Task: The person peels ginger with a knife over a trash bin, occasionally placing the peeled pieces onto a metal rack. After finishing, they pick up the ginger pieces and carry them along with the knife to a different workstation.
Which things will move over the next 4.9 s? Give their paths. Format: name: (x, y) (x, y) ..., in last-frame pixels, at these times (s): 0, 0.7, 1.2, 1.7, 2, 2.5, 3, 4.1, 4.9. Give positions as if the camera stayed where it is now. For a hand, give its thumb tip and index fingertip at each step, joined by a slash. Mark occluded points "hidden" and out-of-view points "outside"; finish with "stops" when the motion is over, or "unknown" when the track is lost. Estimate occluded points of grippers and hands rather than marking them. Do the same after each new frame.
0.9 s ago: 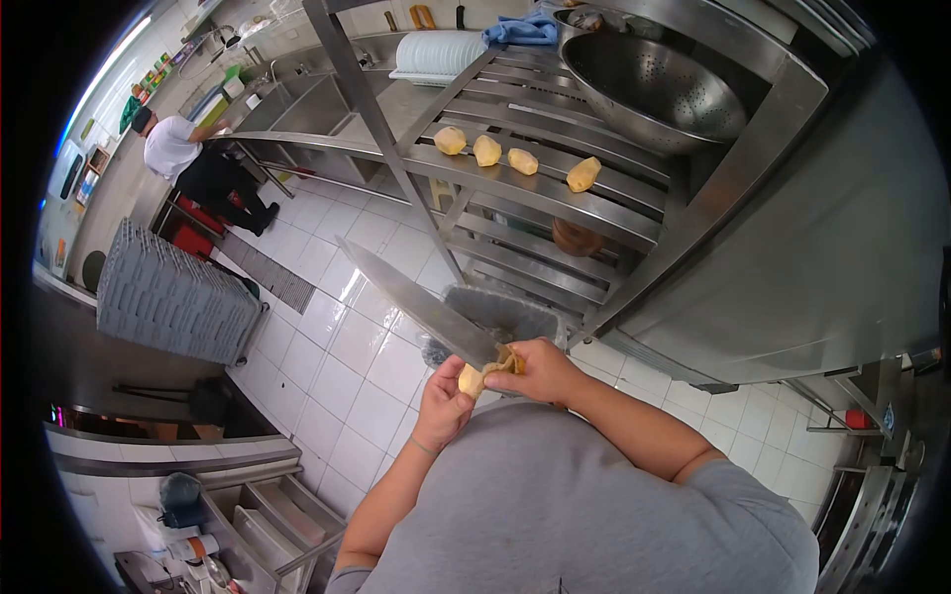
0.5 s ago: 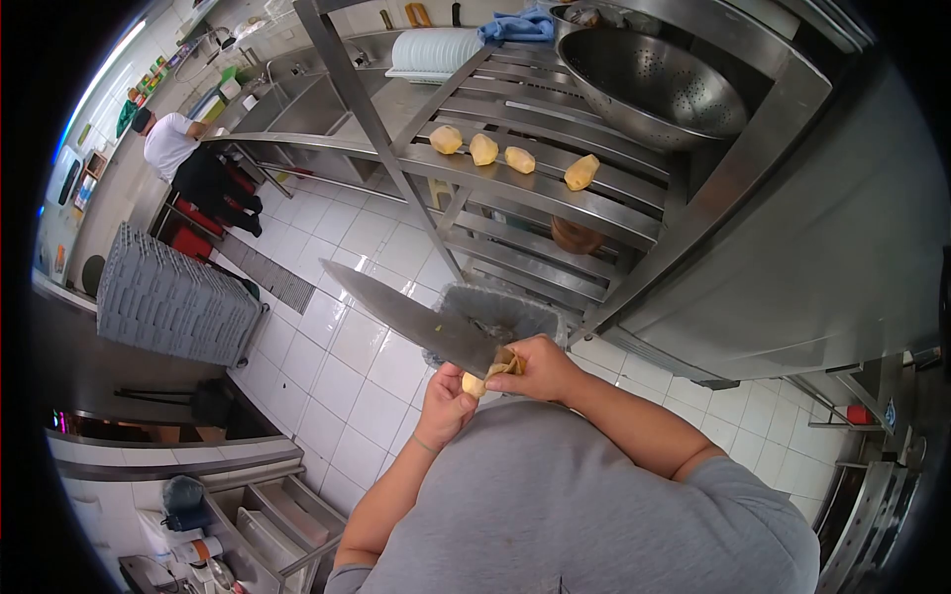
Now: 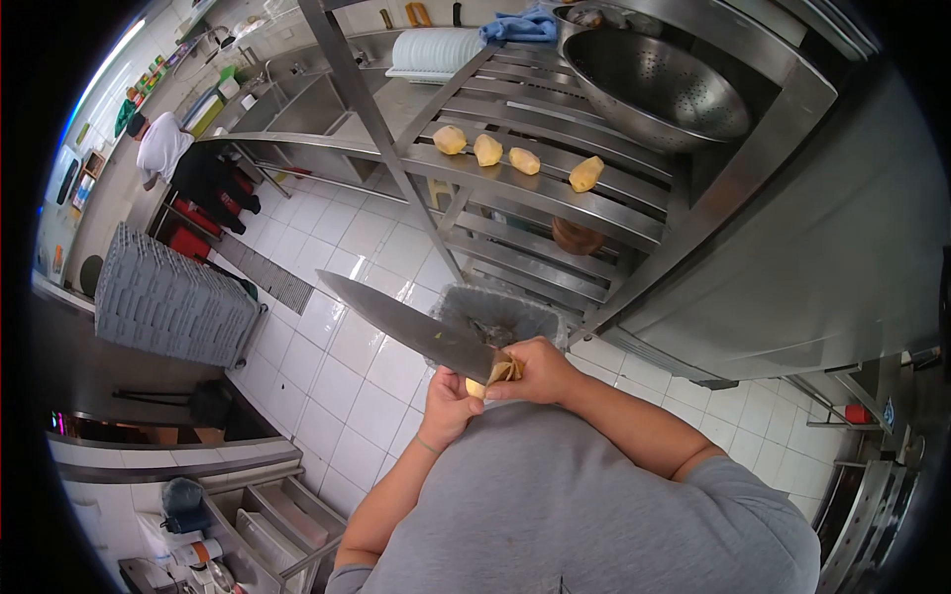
large knife with yellow handle: (431, 337) (443, 279) (473, 301) (571, 338) (604, 233) (550, 136) (522, 127) (629, 550) outside
long peeled ginger piece: (475, 388) (407, 354) (402, 359) (448, 137) (496, 130) (488, 150) (475, 154) hidden outside
peeled ginger piece: (487, 150) (487, 150) (487, 150) (487, 150) (487, 150) (510, 153) hidden hidden hidden
left hand: (477, 403)/(476, 348) (370, 352)/(406, 339) (414, 355)/(420, 353) (465, 137)/(448, 117) (511, 134)/(497, 115) (507, 165)/(495, 137) (482, 164)/(471, 141) (564, 298)/(566, 282) outside
right hand: (488, 391)/(495, 374) (477, 305)/(495, 302) (501, 336)/(514, 325) (577, 396)/(595, 385) (626, 320)/(638, 290) (563, 181)/(576, 145) (518, 169)/(552, 145) (581, 568)/(603, 565) outside

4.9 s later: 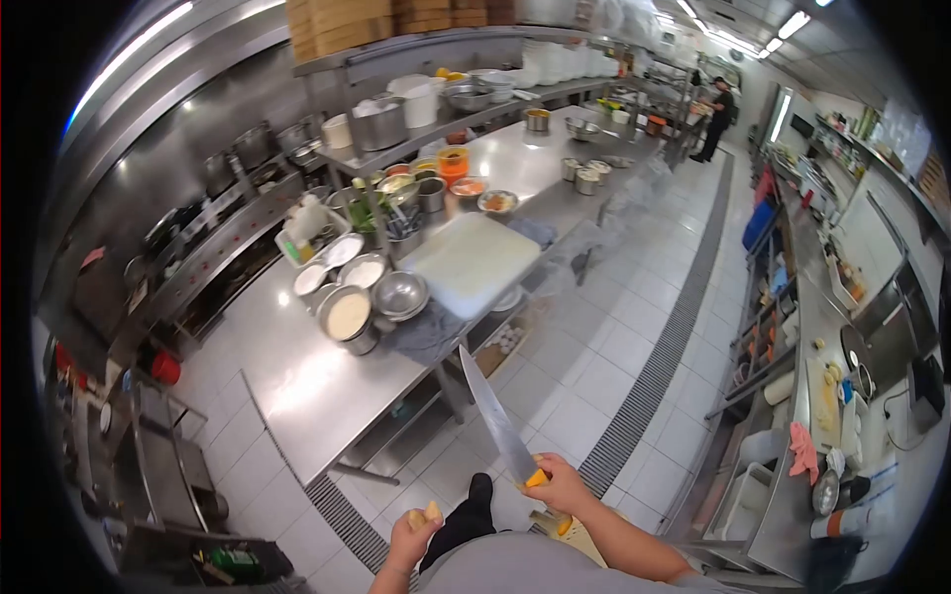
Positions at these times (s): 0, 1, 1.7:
large knife with yellow handle: (511, 443) (580, 340) (538, 295)
long peeled ginger piece: (421, 517) (473, 304) (449, 269)
left hand: (440, 517)/(431, 514) (482, 304)/(476, 306) (463, 268)/(456, 276)
right hand: (524, 487)/(529, 468) (579, 364)/(584, 360) (544, 318)/(547, 313)

